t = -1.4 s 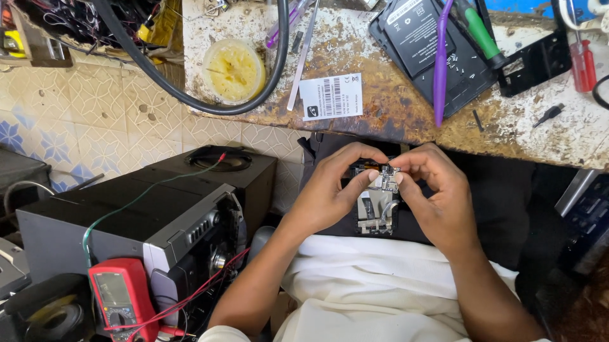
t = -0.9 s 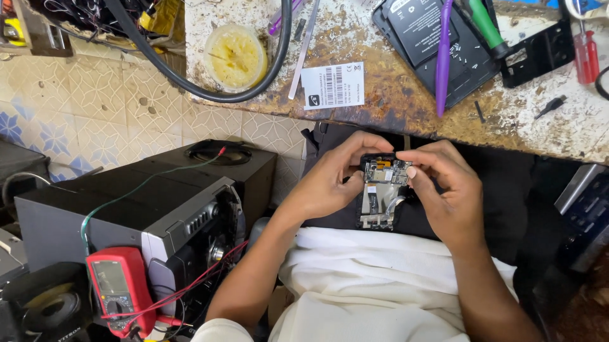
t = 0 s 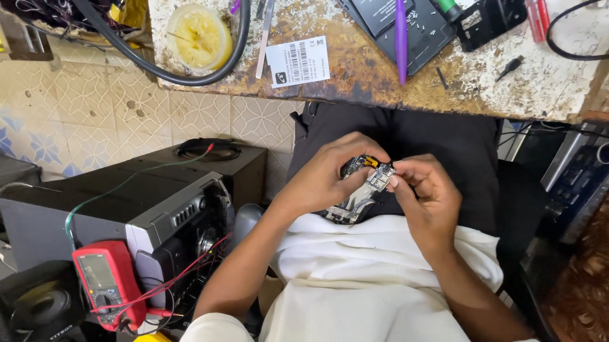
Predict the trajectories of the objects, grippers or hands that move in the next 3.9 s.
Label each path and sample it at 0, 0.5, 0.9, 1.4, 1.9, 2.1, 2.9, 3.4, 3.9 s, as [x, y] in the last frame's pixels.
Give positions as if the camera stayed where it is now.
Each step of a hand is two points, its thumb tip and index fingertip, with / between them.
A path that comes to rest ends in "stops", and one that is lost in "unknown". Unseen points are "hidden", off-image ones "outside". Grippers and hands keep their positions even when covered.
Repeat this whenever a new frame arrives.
opened phone chassis: [355, 193] [351, 189] [351, 187] [354, 185] [353, 205] [358, 205] [350, 176] [328, 84] [311, 62]
small phone circuit board: [381, 177] [375, 175] [373, 172] [373, 169] [378, 190] [383, 192] [376, 164] [361, 88] [365, 67]
left hand: [369, 167]/[390, 156] [370, 164]/[382, 154] [369, 160]/[376, 153] [367, 143]/[376, 136] [388, 164]/[394, 138] [388, 169]/[387, 131] [345, 185]/[344, 159] [308, 100]/[321, 69] [324, 62]/[313, 49]
right hand: [394, 176]/[395, 164] [386, 173]/[391, 162] [384, 169]/[384, 160] [387, 169]/[382, 155] [384, 184]/[382, 175] [393, 185]/[390, 176] [395, 166]/[390, 154] [376, 93]/[388, 75] [383, 62]/[395, 48]

